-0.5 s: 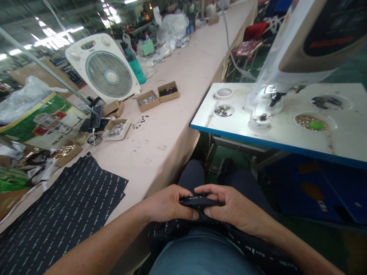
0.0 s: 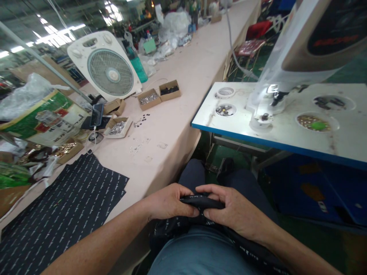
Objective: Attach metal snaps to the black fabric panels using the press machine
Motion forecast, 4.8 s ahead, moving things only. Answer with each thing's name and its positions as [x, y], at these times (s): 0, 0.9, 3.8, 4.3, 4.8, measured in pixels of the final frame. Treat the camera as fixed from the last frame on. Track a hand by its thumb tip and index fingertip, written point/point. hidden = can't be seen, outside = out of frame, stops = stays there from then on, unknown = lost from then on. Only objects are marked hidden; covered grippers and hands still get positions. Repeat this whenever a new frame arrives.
black printed fabric panel: [201, 216] [200, 212] hidden hidden [245, 175]

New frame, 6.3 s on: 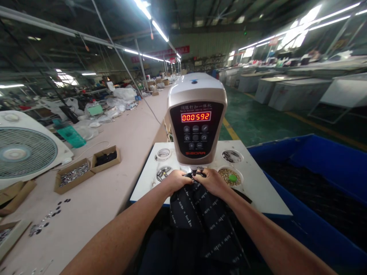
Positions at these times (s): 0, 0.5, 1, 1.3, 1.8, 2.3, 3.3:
right hand: [195, 175]/[196, 180] [196, 175]/[196, 177] [196, 175]/[193, 174] [198, 176]/[194, 174] [199, 177]/[195, 176] [197, 175]/[195, 175] [198, 175]/[196, 171]

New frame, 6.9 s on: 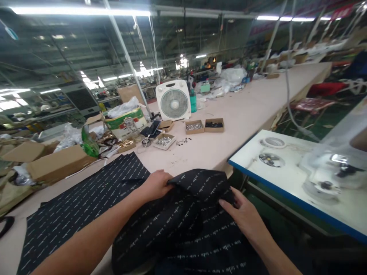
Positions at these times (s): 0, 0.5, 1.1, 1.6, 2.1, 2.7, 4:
black printed fabric panel: [186, 225] [173, 228] [184, 220] [179, 223] [180, 218] [182, 216] [198, 195]
left hand: [172, 186]/[174, 184] [196, 212]/[194, 200] [192, 193]/[198, 197] [186, 204]/[186, 202] [182, 194]/[193, 194] [190, 191]/[192, 193] [192, 194]/[193, 195]
right hand: [222, 197]/[224, 185] [200, 200]/[201, 207] [201, 194]/[199, 195] [195, 194]/[194, 191] [194, 188]/[192, 184] [195, 193]/[191, 184] [188, 162]/[187, 159]

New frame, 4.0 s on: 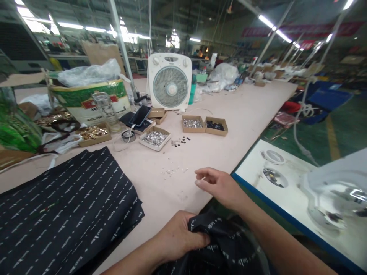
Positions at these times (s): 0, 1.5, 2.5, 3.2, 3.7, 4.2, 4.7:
black printed fabric panel: [221, 246] [218, 230] outside outside outside outside outside
small metal snap part: hidden [190, 159] outside outside hidden hidden hidden
left hand: [210, 244]/[210, 243] [209, 249]/[205, 248] outside outside outside outside outside
right hand: [198, 182]/[194, 175] [191, 155]/[190, 157] outside outside outside outside outside

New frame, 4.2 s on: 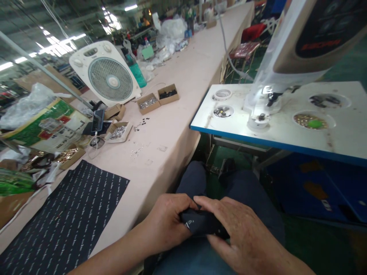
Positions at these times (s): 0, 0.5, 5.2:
left hand: [194, 221]/[198, 218] [204, 226]/[197, 220] unknown
right hand: [214, 230]/[193, 201] [208, 217]/[194, 197] [275, 104]/[279, 101]

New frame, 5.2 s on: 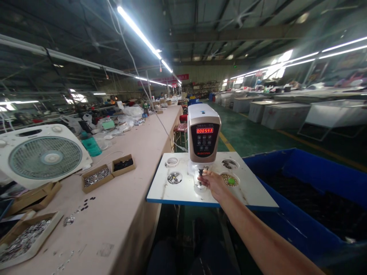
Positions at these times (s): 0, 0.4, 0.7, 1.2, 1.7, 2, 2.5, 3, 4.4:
black printed fabric panel: hidden [207, 247] [205, 246] [203, 223] [203, 215] [203, 215] [203, 215] [204, 217] [203, 220]
right hand: [201, 175]/[202, 172] [203, 205]/[201, 190] [208, 232]/[202, 220] [205, 190]/[205, 196] [202, 178]/[203, 182] [202, 177]/[204, 182] [202, 176]/[201, 178] [201, 177]/[201, 176] [206, 177]/[204, 173]

